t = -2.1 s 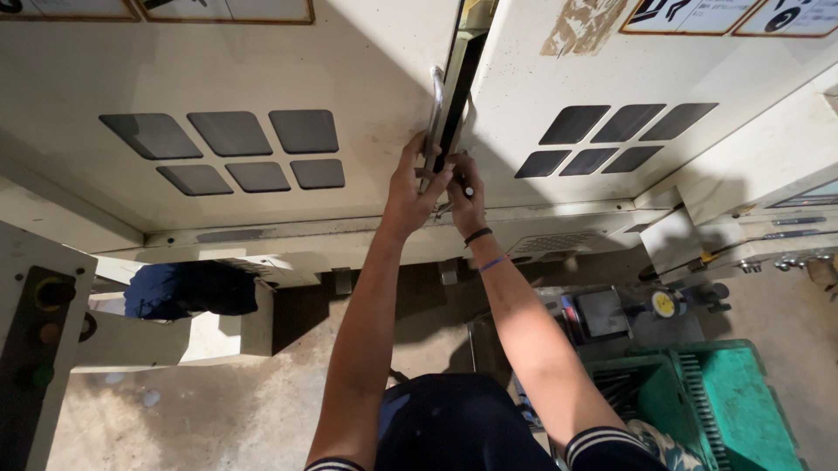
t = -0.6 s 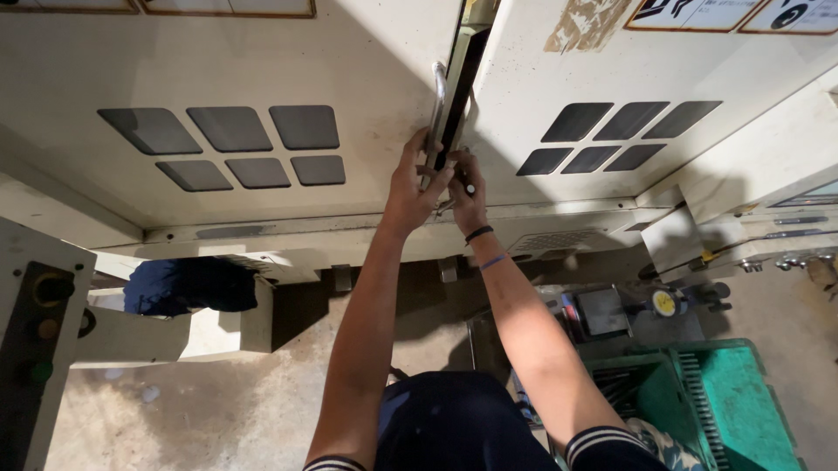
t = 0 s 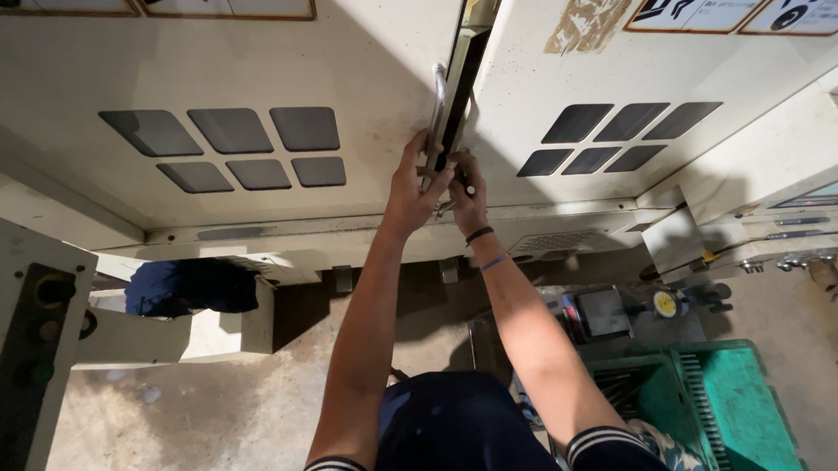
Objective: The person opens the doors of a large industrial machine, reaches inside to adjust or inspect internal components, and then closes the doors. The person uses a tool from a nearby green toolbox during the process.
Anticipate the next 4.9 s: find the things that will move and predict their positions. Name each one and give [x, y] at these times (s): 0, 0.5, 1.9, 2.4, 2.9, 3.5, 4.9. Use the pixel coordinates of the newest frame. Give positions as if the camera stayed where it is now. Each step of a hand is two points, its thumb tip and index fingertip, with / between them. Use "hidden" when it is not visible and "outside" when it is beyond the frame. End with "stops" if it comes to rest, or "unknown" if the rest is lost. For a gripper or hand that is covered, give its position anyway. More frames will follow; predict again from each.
white-tipped black marker and thin metal tool: [465, 187] [464, 189] [463, 190] [468, 189] [485, 183] [486, 187] [473, 193]
left hand: [449, 172]/[429, 130] [448, 173]/[428, 130] [446, 174]/[425, 130] [448, 172]/[424, 130] [460, 163]/[430, 125] [466, 157]/[440, 126] [454, 156]/[433, 126]
right hand: [451, 179]/[449, 159] [451, 179]/[450, 159] [450, 183]/[449, 160] [452, 178]/[451, 159] [473, 174]/[464, 166] [471, 178]/[467, 166] [462, 185]/[461, 154]

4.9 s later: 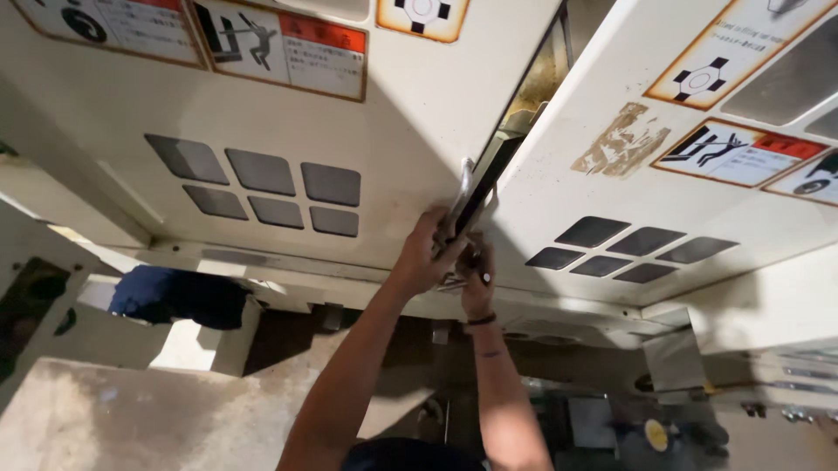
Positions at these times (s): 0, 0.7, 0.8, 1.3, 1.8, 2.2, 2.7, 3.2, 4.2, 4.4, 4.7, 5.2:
white-tipped black marker and thin metal tool: [477, 275] [473, 277] [472, 279] [463, 282] [459, 283] [450, 285] stops
left hand: [463, 243]/[449, 211] [455, 243]/[440, 212] [453, 246]/[441, 213] [442, 250]/[432, 216] [444, 252]/[432, 216] [450, 255]/[436, 215] [459, 256]/[442, 215] [470, 253]/[444, 212] [475, 252]/[468, 224] stops
right hand: [468, 265]/[473, 235] [462, 266]/[472, 236] [460, 267]/[475, 235] [452, 276]/[477, 237] [445, 278]/[479, 238] [435, 277]/[474, 236] [435, 279]/[450, 247] [435, 282]/[438, 256] [434, 280]/[455, 247] stops

